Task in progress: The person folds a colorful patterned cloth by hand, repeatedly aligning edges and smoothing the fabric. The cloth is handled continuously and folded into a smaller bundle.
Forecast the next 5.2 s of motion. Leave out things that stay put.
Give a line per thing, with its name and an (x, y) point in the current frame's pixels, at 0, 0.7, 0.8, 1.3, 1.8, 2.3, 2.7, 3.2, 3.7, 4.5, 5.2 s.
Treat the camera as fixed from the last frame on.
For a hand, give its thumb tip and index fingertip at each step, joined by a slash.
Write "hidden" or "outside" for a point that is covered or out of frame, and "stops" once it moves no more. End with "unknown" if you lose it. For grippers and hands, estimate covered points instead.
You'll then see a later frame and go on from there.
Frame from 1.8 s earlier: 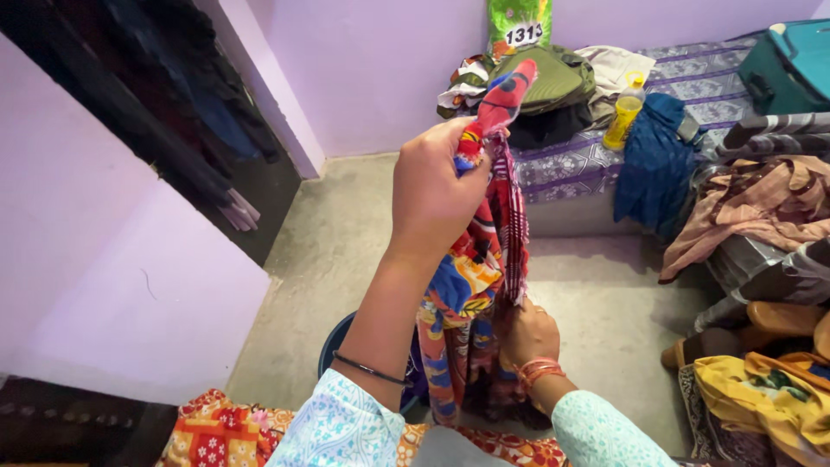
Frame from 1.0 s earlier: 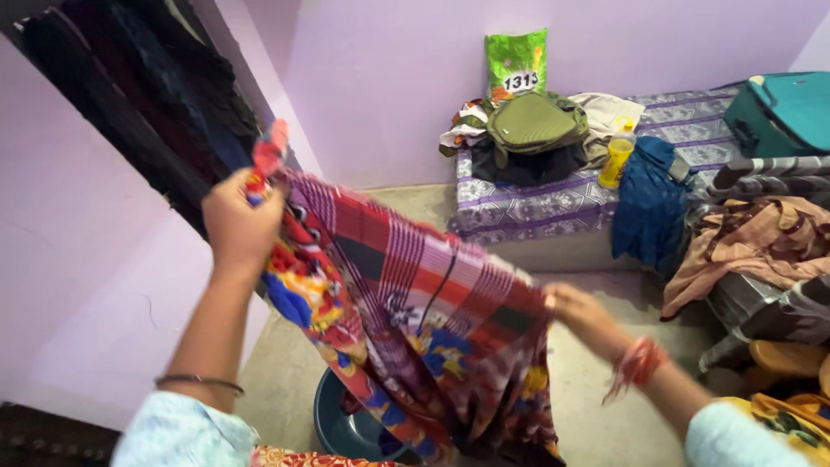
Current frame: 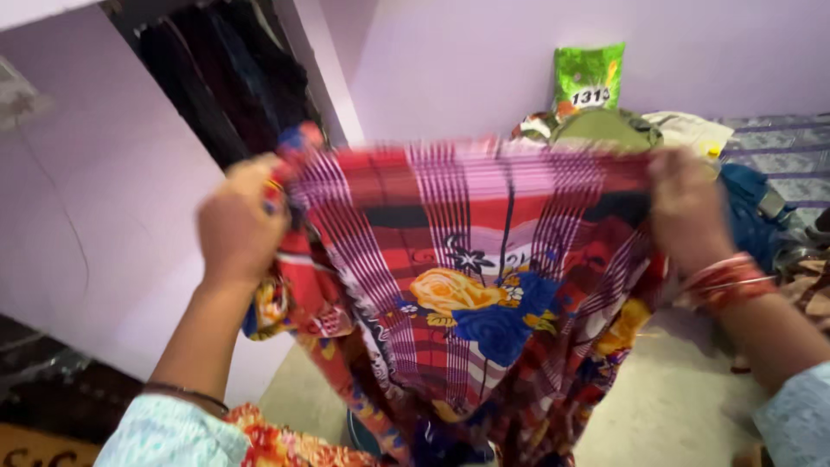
red plaid floral cloth: (467, 292) (436, 339) (437, 340) (439, 340) (421, 348) (409, 345) (412, 323) (369, 298) (383, 308) (368, 320) (377, 323)
left hand: (278, 197)/(279, 169) (270, 261)/(266, 252) (269, 266)/(266, 262) (282, 249)/(282, 258) (363, 251)/(359, 219) (422, 254)/(433, 238) (402, 212)/(411, 187) (357, 168)/(363, 152) (354, 186)/(357, 173) (325, 199)/(328, 190) (351, 203)/(353, 187)
right hand: (662, 168)/(660, 169) (580, 221)/(572, 221) (581, 236)/(573, 236) (579, 238)/(577, 233) (487, 237)/(490, 226) (447, 247)/(448, 233) (477, 310)/(473, 285) (492, 339)/(493, 320) (447, 300)/(440, 286) (446, 303)/(445, 301) (435, 303)/(428, 285)

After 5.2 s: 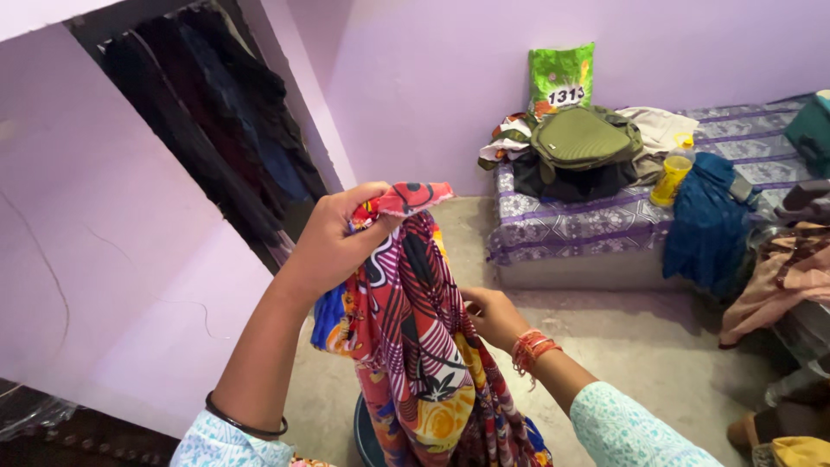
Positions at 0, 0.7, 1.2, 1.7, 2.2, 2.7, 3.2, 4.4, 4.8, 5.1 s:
red plaid floral cloth: (418, 335) (427, 328) (470, 290) (476, 331) (471, 318) (449, 330) (449, 341) (456, 339) (491, 334) (499, 328)
left hand: (401, 214)/(398, 198) (402, 202)/(397, 182) (367, 178)/(364, 169) (443, 180)/(436, 166) (441, 192)/(430, 187) (442, 224)/(440, 223) (436, 244)/(433, 239) (453, 247)/(453, 244) (470, 239)/(462, 230) (480, 231)/(474, 224)
right hand: (460, 310)/(451, 292) (485, 318)/(488, 314) (660, 183)/(656, 182) (552, 368)/(563, 346) (440, 376)/(448, 368) (478, 332)/(500, 323) (482, 311)/(475, 307) (492, 350)/(497, 343) (557, 339)/(555, 337) (542, 372)/(541, 356)

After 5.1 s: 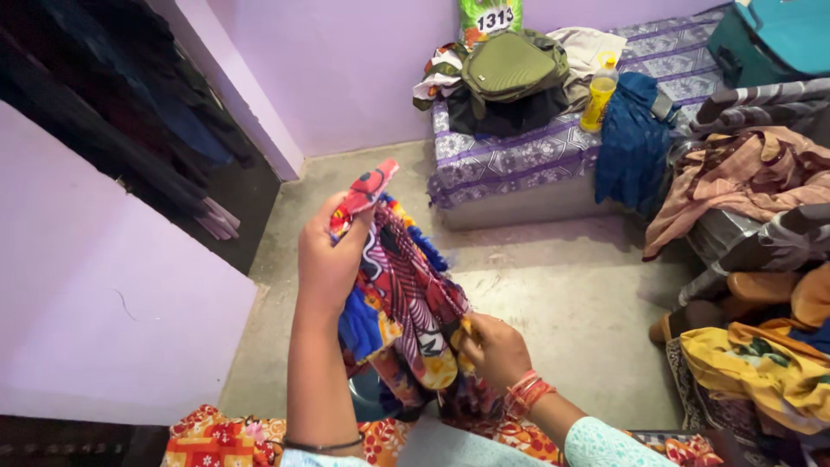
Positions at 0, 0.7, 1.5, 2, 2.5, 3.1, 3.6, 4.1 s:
red plaid floral cloth: (412, 301) (426, 308) (408, 308) (405, 314) (392, 310) (395, 315) stops
left hand: (370, 206)/(366, 197) (360, 216)/(359, 209) (363, 218)/(360, 209) (370, 222)/(366, 214) (354, 224)/(351, 217) (354, 233)/(354, 224) (356, 231)/(356, 225) (335, 240)/(331, 229)
right hand: (467, 332)/(466, 316) (521, 281)/(522, 268) (447, 318)/(454, 309) (454, 317)/(456, 304) (447, 332)/(444, 323) (450, 313)/(445, 295) (444, 314)/(435, 283) (448, 296)/(441, 276)

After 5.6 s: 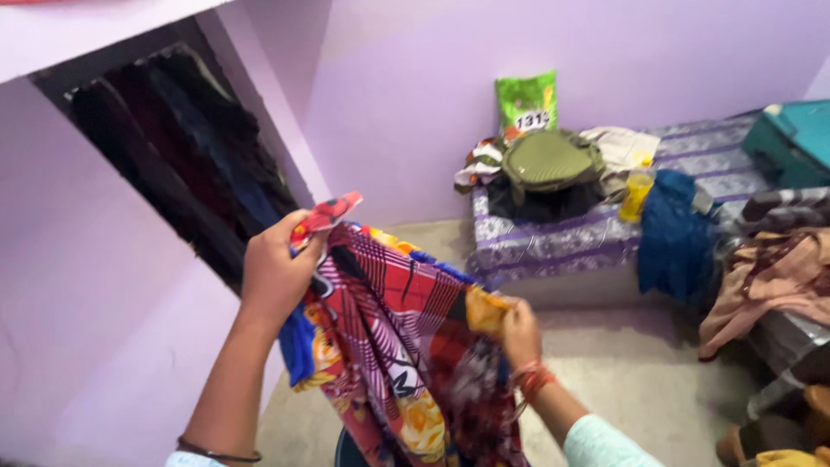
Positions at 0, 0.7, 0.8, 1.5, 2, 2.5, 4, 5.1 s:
red plaid floral cloth: (402, 344) (441, 333) (432, 313) (385, 356) (418, 396) (415, 387) (430, 366) (406, 367)
left hand: (326, 230)/(315, 217) (292, 265)/(289, 244) (287, 248)/(284, 230) (262, 284)/(258, 294) (411, 331)/(411, 311) (406, 310)/(403, 301) (352, 256)/(355, 236) (377, 285)/(374, 269)
right hand: (509, 305)/(504, 301) (539, 214)/(540, 206) (558, 187)/(558, 182) (472, 261)/(469, 263) (407, 312)/(405, 305) (445, 319)/(461, 307) (579, 341)/(579, 320) (462, 393)/(456, 383)

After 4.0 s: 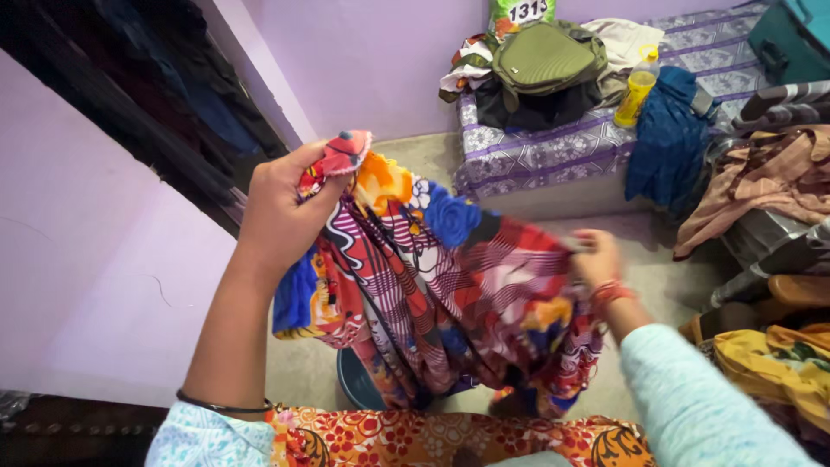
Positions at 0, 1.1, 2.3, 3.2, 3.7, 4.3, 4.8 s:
red plaid floral cloth: (434, 285) (412, 289) (417, 297) (427, 304) (431, 303) (427, 296) (425, 291)
left hand: (349, 172)/(349, 148) (378, 206)/(372, 187) (380, 220)/(375, 199) (385, 230)/(380, 208) (378, 234)/(373, 212) (382, 218)/(377, 200) (368, 222)/(361, 201)
right hand: (577, 249)/(577, 228) (466, 308)/(459, 299) (454, 309)/(451, 302) (465, 291)/(448, 280) (481, 265)/(473, 257) (465, 276)/(455, 267) (486, 221)/(484, 213)

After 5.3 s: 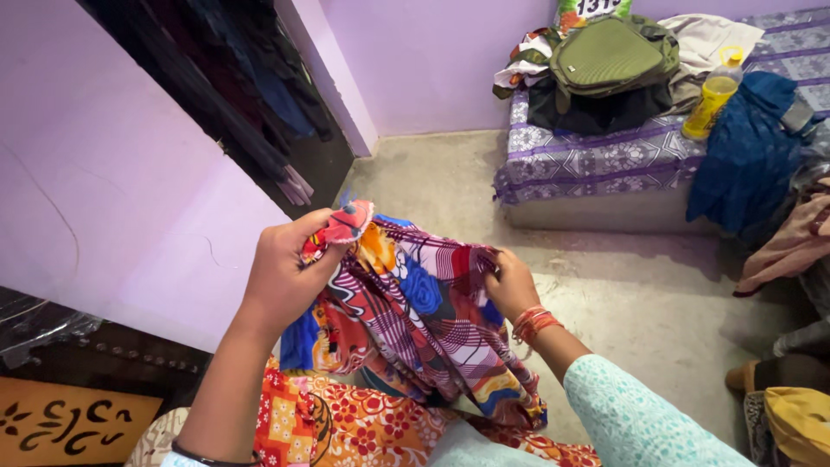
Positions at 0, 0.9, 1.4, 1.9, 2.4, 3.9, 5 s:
red plaid floral cloth: (409, 314) (399, 320) (403, 323) (424, 301) (407, 305) (429, 275) (413, 342)
left hand: (348, 239)/(346, 218) (342, 247)/(341, 227) (326, 251)/(324, 229) (350, 194)/(347, 175) (308, 189)/(300, 175) (292, 232)/(286, 215) (401, 278)/(398, 252)
right hand: (489, 273)/(482, 253) (451, 313)/(453, 259) (505, 311)/(501, 295) (520, 321)/(507, 316) (516, 322)/(515, 317) (606, 156)/(608, 145) (404, 266)/(406, 251)

